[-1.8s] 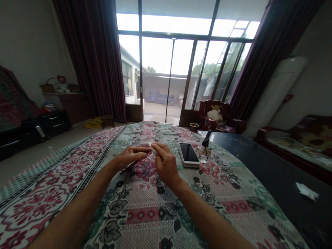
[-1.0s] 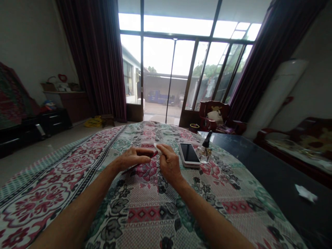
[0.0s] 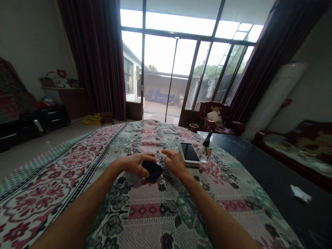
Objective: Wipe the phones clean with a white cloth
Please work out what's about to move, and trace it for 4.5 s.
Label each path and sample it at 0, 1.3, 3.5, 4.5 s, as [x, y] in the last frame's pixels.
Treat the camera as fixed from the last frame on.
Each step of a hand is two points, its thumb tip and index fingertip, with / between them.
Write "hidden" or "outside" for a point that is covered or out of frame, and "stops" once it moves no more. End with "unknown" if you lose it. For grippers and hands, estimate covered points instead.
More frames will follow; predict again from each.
dark phone with red edges: [152, 170] [145, 162] [184, 149] [166, 148]
white phone: [190, 154] [190, 154] [189, 158] [171, 155]
white cloth: [163, 156] [168, 202] stops
left hand: [146, 175]/[156, 163] [139, 154]/[134, 156] [184, 141]/[182, 146] [167, 144]/[167, 148]
right hand: [167, 157]/[159, 152] [149, 178]/[152, 161] [190, 149]/[189, 160] [171, 150]/[170, 163]

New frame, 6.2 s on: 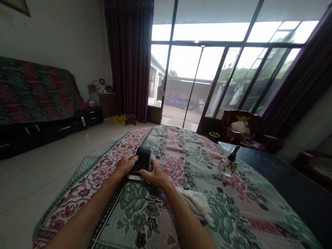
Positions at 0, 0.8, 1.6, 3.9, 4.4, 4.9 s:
dark phone with red edges: [142, 160] [141, 161] [137, 161] [127, 158] stops
white phone: [138, 174] [136, 176] [134, 177] [124, 174] stops
white cloth: [196, 203] [196, 203] [196, 203] [190, 202] [188, 181] [178, 162]
left hand: [138, 157]/[139, 157] [134, 157]/[137, 155] [132, 158]/[136, 156] [156, 157]/[157, 153] [186, 175]/[185, 168] [171, 165]/[170, 159]
right hand: [141, 171]/[146, 162] [136, 183]/[145, 161] [132, 182]/[140, 166] [192, 196]/[191, 193] [194, 173]/[191, 174] unknown

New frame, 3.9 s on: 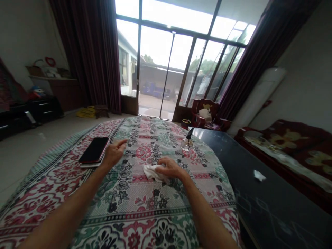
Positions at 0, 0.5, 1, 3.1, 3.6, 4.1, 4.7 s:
white cloth: [155, 172] [153, 158] [146, 145] [156, 153] [161, 150] [157, 147] [151, 149]
left hand: [125, 144]/[126, 141] [151, 154]/[153, 149] [140, 148]/[140, 144] [138, 146]/[145, 151] unknown
right hand: [156, 168]/[157, 167] [158, 151]/[157, 153] unknown

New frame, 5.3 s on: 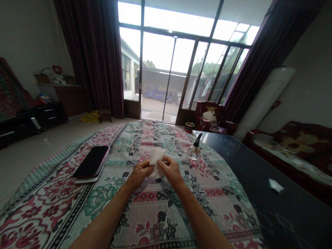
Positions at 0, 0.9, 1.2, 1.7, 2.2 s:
left hand: [156, 168]/[158, 163] [154, 164]/[156, 160] [155, 164]/[158, 162] [150, 161]/[151, 161] [151, 159]/[156, 162]
right hand: [158, 161]/[158, 160] [157, 162]/[155, 165] [156, 164]/[154, 166] [161, 161]/[158, 161] [159, 163]/[156, 163]

